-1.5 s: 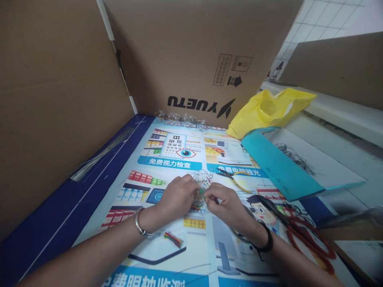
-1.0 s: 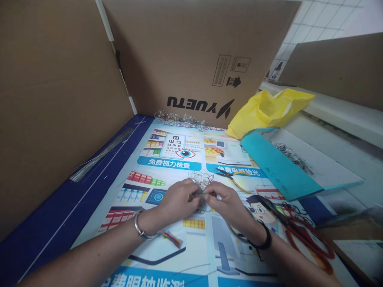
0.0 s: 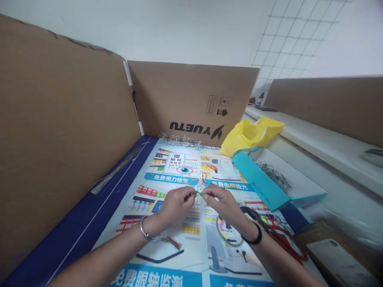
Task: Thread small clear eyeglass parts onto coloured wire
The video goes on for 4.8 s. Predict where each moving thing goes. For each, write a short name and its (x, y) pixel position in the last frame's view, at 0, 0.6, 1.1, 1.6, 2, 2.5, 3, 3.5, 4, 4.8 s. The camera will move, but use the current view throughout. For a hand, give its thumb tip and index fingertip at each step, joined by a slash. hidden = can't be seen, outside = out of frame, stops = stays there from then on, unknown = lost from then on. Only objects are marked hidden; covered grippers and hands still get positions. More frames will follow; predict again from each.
tangle of silver wire with small clear and coloured parts: (199, 190) (198, 195) (197, 194) (197, 194) (197, 196) (196, 200) stops
right hand: (205, 196)/(203, 199) (204, 193)/(199, 188) (203, 193)/(199, 196) (203, 192)/(198, 195) (202, 193)/(198, 197) (200, 198)/(196, 201) (199, 199)/(195, 203) (200, 199)/(196, 197) (198, 200)/(196, 204) (197, 203)/(197, 210)

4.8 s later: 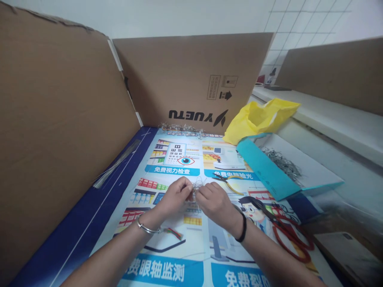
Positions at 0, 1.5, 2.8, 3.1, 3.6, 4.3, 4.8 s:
tangle of silver wire with small clear and coloured parts: (196, 192) (198, 193) (196, 186) (194, 184) (193, 186) stops
right hand: (198, 195)/(198, 202) (202, 196)/(201, 200) (199, 192)/(200, 198) (199, 189)/(197, 193) (197, 190)/(197, 194) (196, 192)/(192, 196) (197, 189)/(194, 193)

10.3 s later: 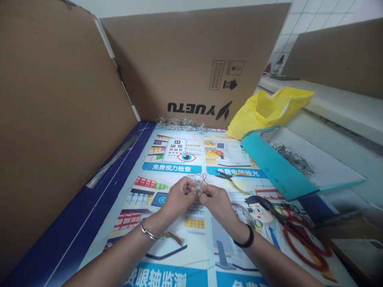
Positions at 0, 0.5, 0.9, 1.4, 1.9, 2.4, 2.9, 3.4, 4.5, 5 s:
left hand: (195, 194)/(194, 189) (195, 194)/(194, 189) (194, 191)/(193, 191) (190, 193)/(198, 195) (193, 193)/(199, 195) (193, 192)/(198, 196) (193, 191)/(197, 196) (193, 192)/(195, 196) stops
right hand: (202, 195)/(200, 199) (201, 194)/(199, 197) (201, 193)/(200, 197) (202, 194)/(199, 196) (202, 194)/(199, 196) (201, 194)/(199, 198) (201, 194)/(202, 200) (201, 194)/(200, 200) (202, 197)/(194, 191) (201, 195)/(198, 199)

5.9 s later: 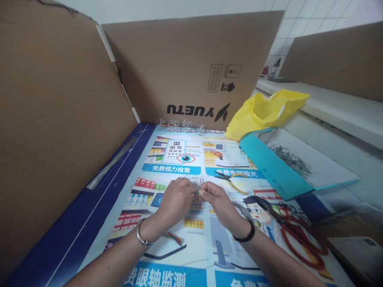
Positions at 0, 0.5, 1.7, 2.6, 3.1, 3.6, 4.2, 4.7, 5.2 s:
tangle of silver wire with small clear and coloured parts: (197, 189) (195, 184) (171, 173) (177, 184) (180, 179) (181, 181) stops
left hand: (192, 191)/(194, 199) (189, 189)/(188, 194) (167, 169)/(169, 172) (173, 177)/(176, 179) (175, 180)/(178, 180) stops
right hand: (199, 191)/(203, 197) (198, 187)/(202, 192) (190, 196)/(192, 202) (194, 203)/(195, 206) (199, 206)/(196, 207) (200, 203)/(197, 206) (202, 200)/(200, 204) (206, 200)/(202, 205) (203, 204)/(200, 207)

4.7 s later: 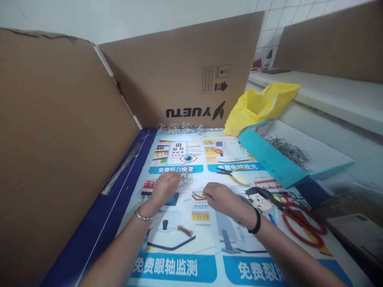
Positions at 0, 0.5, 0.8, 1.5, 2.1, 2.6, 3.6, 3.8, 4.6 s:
tangle of silver wire with small clear and coloured parts: (186, 181) (186, 182) (186, 183) (184, 182) (184, 180) (190, 185) (197, 188) (198, 187) (194, 187)
left hand: (177, 180)/(183, 180) (178, 180)/(183, 181) (178, 179)/(182, 180) (175, 177)/(178, 178) (175, 172)/(173, 174) (184, 177)/(182, 178) (191, 188)/(194, 189) (194, 192)/(196, 192) (185, 185)/(187, 186)
right hand: (210, 195)/(207, 200) (207, 199)/(205, 202) (207, 199)/(206, 202) (209, 195)/(207, 199) (207, 190)/(206, 193) (194, 186)/(194, 179) (197, 180)/(196, 177) (198, 180)/(197, 178) (200, 187)/(200, 186)

